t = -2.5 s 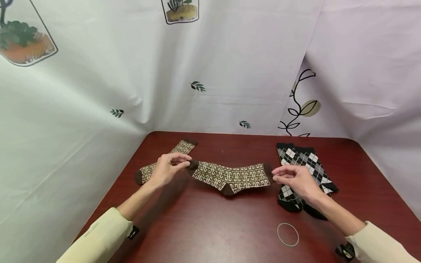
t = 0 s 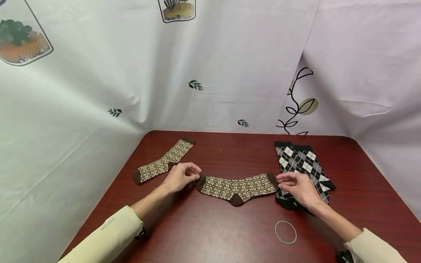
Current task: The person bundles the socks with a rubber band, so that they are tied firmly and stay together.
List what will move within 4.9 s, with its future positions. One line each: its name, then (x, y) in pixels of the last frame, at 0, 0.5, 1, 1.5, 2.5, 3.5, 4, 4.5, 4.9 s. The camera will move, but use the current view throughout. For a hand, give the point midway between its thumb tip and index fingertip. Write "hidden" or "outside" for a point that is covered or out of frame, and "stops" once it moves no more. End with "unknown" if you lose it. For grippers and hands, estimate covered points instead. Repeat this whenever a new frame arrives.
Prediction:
brown patterned sock: (168, 159) (168, 159) (168, 159) (168, 159) (168, 159) (168, 161) (173, 162) (184, 167) (188, 168)
left hand: (196, 176) (195, 176) (191, 177) (180, 175) (150, 166) (135, 170) (141, 172) (153, 175) (157, 175)
right hand: (277, 185) (277, 184) (279, 182) (278, 182) (272, 178) (266, 172) (261, 170) (248, 168) (236, 164)

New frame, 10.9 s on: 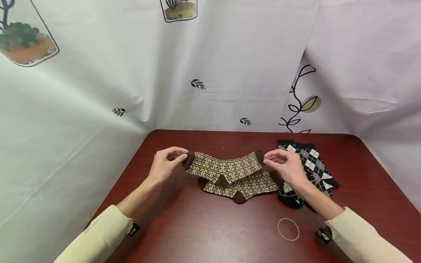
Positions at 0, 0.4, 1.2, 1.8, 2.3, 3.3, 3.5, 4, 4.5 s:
brown patterned sock: (224, 169) (230, 175) (230, 176) stops
left hand: (183, 155) (189, 159) (190, 161) (191, 162) (190, 164) (189, 168) stops
right hand: (263, 161) (273, 169) (275, 171) (272, 174) (271, 174) (269, 175) stops

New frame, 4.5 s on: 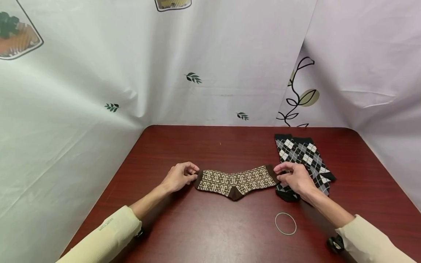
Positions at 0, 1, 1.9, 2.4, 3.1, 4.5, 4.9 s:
black argyle sock: (318, 169) (318, 169) (318, 169) (318, 169) (318, 169) (316, 177) (317, 180)
right hand: (275, 176) (275, 175) (275, 177) (279, 175) (295, 168) (305, 165) (304, 167)

